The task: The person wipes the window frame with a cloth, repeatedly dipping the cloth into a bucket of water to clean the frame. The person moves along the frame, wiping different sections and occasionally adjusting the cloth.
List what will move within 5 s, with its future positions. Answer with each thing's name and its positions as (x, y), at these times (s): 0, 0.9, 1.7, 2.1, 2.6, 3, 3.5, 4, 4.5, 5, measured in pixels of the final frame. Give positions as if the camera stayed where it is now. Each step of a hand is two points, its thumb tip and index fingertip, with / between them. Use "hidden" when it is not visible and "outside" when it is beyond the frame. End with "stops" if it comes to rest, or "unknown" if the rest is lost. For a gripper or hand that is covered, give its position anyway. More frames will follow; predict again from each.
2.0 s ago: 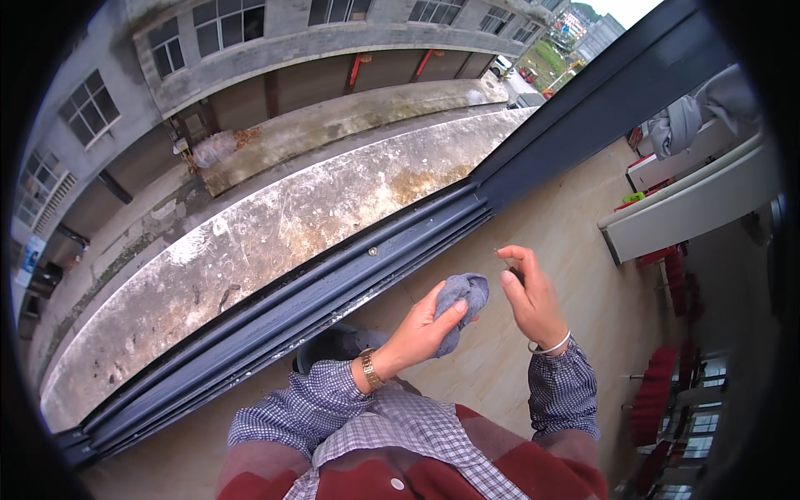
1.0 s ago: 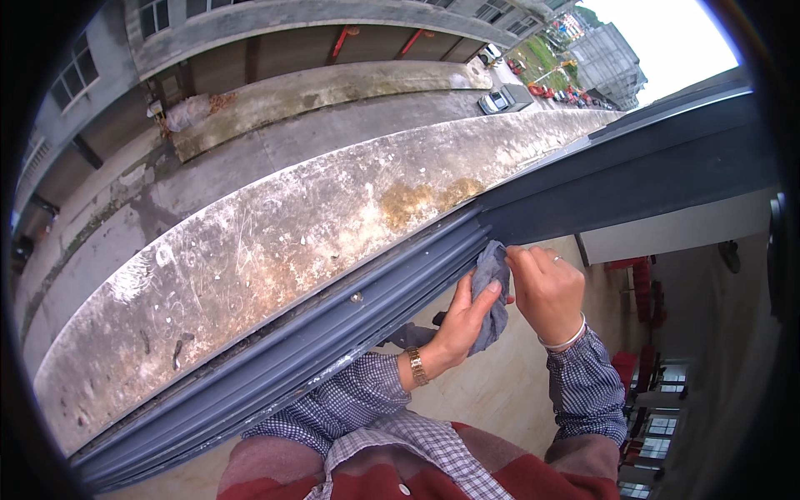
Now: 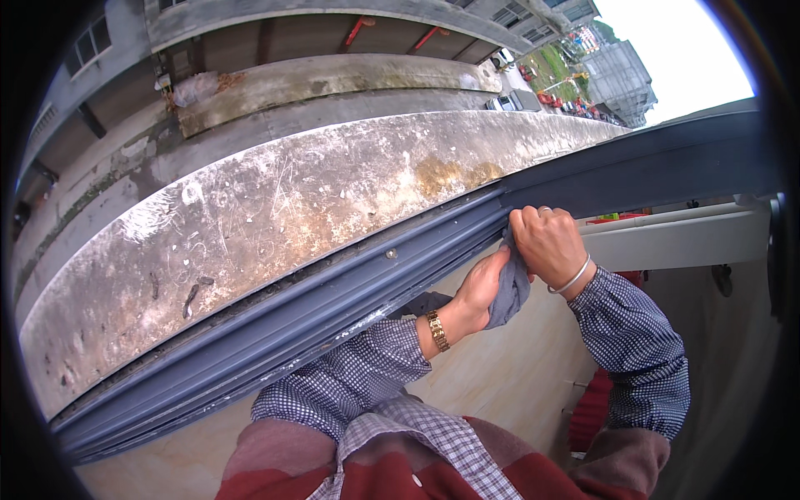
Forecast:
grey-blue cleaning cloth: (511, 282) (475, 305) (491, 288) (509, 269) (426, 322) (344, 371) (268, 411) (172, 452) (213, 446) (209, 451)
small thin screwdriver: hidden (482, 252) hidden hidden (452, 266) (357, 326) (252, 381) (234, 412) (220, 438) (157, 427)
left hand: (504, 244)/(527, 257) (471, 289)/(494, 294) (485, 274)/(505, 279) (505, 250)/(518, 262) (417, 326)/(433, 334) (325, 392)/(356, 371) (256, 433)/(286, 415) (190, 477)/(176, 435) (227, 457)/(201, 437) (218, 457)/(196, 434)
right hand: (522, 235)/(529, 231) (485, 255)/(503, 253) (513, 238)/(521, 236) (527, 224)/(530, 226) (451, 273)/(471, 273) (362, 330)/(383, 328) (263, 382)/(279, 383) (148, 437)/(151, 434) (229, 438)/(227, 434) (162, 425)/(165, 426)

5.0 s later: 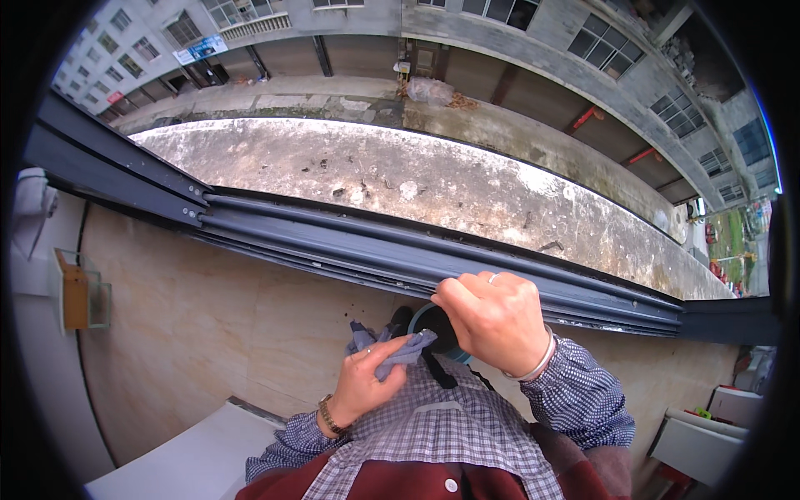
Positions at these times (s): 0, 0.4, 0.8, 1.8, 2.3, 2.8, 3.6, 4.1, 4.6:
grey-blue cleaning cloth: (400, 354) (371, 343) (420, 364) (411, 359) (406, 358) stops
small thin screwdriver: (436, 297) (364, 353) (420, 294) (378, 279) (351, 264) (361, 286) (354, 272) (346, 270) (356, 275)
left hand: (400, 364)/(408, 334) (417, 372)/(418, 344) (420, 376)/(427, 347) (410, 371)/(413, 343) (407, 370)/(408, 342) (401, 367)/(402, 339) stops
right hand: (442, 300)/(454, 302) (397, 350)/(387, 335) (436, 302)/(439, 300) (397, 287)/(396, 285) (366, 274)/(365, 271) (391, 307)/(381, 303) (380, 286)/(370, 281) (360, 275)/(366, 275) (385, 292)/(380, 290)

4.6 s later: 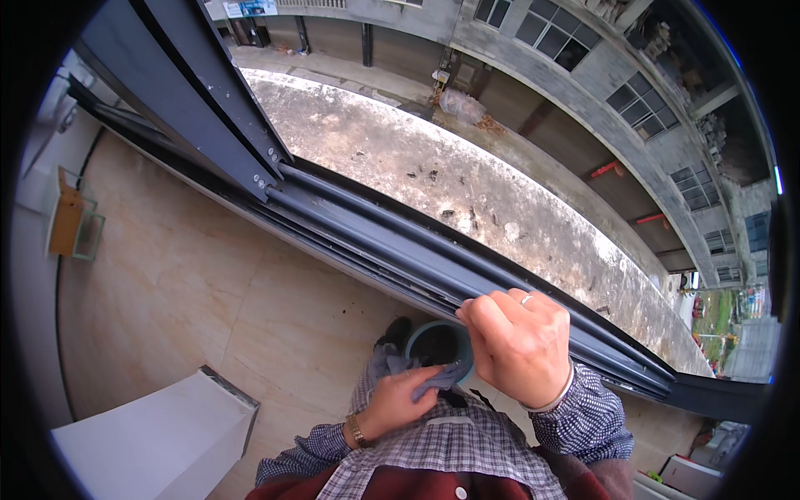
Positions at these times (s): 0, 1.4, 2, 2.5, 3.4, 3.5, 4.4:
grey-blue cleaning cloth: (438, 380) hidden (433, 379) (425, 375) (520, 405) (525, 408) (581, 408)
small thin screwdriver: (456, 307) (406, 282) (370, 267) (303, 256) (550, 424) (560, 426) (587, 425)
right hand: (481, 330)/(485, 330) (425, 290)/(432, 289) (392, 281)/(392, 277) (340, 272)/(344, 263) (545, 406)/(545, 411) (552, 410)/(552, 414) (581, 422)/(586, 418)

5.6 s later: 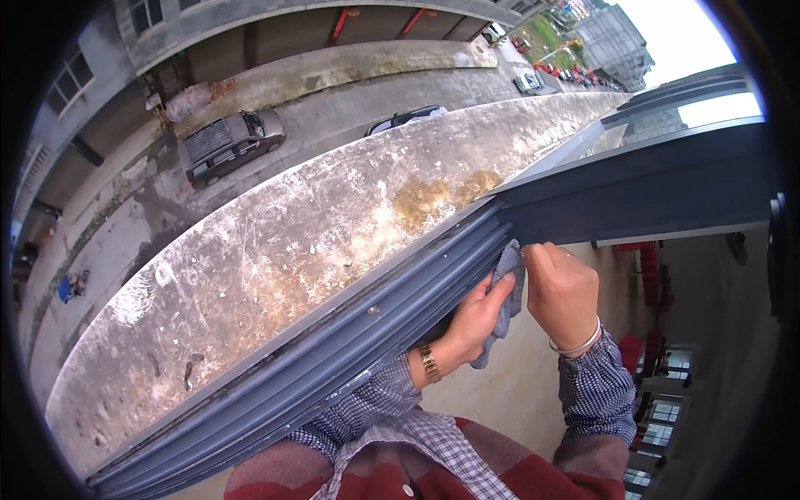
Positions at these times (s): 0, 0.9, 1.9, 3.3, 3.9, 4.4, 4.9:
grey-blue cleaning cloth: (505, 295) (493, 301) (463, 329) (232, 469) (168, 495) (146, 496) (142, 495)
left hand: (509, 274)/(519, 270) (490, 278)/(500, 274) (471, 328)/(482, 325) (231, 473)/(230, 452) (150, 494)/(137, 476) (136, 499)/(130, 488) (141, 498)/(137, 488)
right hand: (534, 268)/(536, 265) (528, 244)/(527, 243) (485, 286)/(484, 279) (198, 483)/(186, 487) (129, 492)/(120, 492) unknown

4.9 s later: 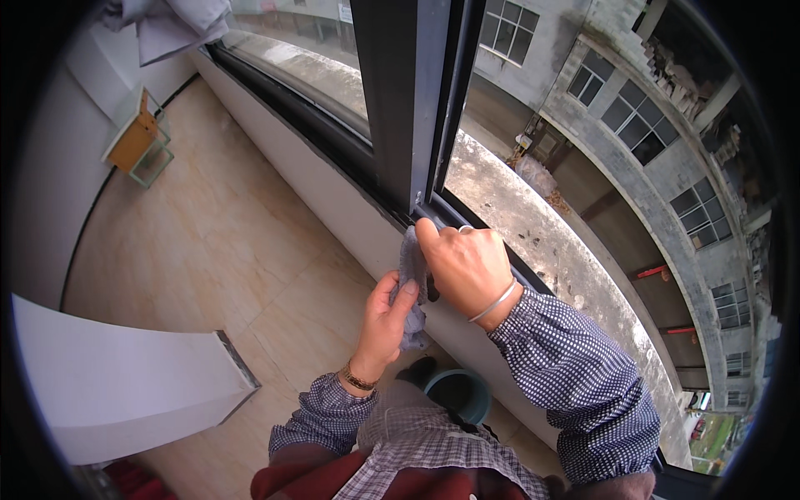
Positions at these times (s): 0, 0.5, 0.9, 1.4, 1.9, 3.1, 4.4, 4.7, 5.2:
grey-blue cleaning cloth: (412, 285) (499, 363) (518, 428) (515, 436) (561, 436) (561, 439) (412, 282) (424, 293) (409, 270)
small thin screwdriver: hidden (542, 367) (558, 432) (549, 435) (592, 446) hidden hidden hidden hidden
left hand: (412, 284)/(420, 280) (490, 379)/(494, 368) (508, 416)/(525, 418) (520, 424)/(517, 418) (550, 440)/(551, 422) (567, 420)/(575, 423) (403, 263)/(413, 254) (416, 269)/(425, 262) (406, 251)/(416, 245)
right hand: (437, 255)/(440, 242) (551, 380)/(558, 378) (544, 440)/(558, 412) (521, 454)/(538, 421) (583, 444)/(588, 437) (601, 434)/(607, 433) (433, 245)/(438, 235) (444, 242)/(448, 235) (428, 227)/(429, 218)

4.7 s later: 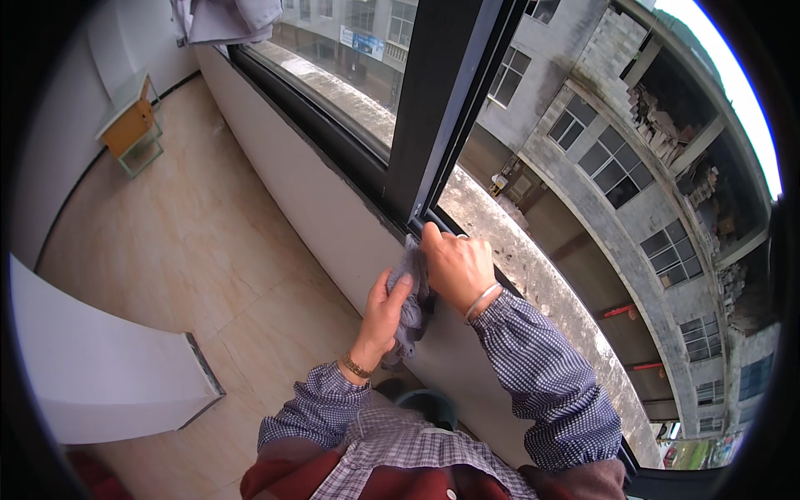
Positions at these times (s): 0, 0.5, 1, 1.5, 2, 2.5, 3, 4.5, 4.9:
grey-blue cleaning cloth: (410, 295) (398, 274) (461, 346) (539, 440) (577, 492) outside outside outside (575, 489)
small thin screwdriver: hidden hidden hidden (573, 427) (614, 480) (619, 487) (624, 493) hidden (608, 474)
left hand: (405, 273)/(412, 269) (398, 256)/(406, 253) (463, 340)/(469, 339) (544, 445)/(548, 440) (586, 492)/(580, 496) outside (599, 499)/outside (605, 498)/outside (577, 487)/(574, 492)
right hand: (431, 251)/(435, 245) (417, 238)/(420, 229) (494, 323)/(496, 318) (574, 431)/(581, 434) (614, 482)/(617, 484) (619, 494)/(620, 494) (626, 496)/(629, 497) (619, 493)/(622, 491) (610, 476)/(614, 477)

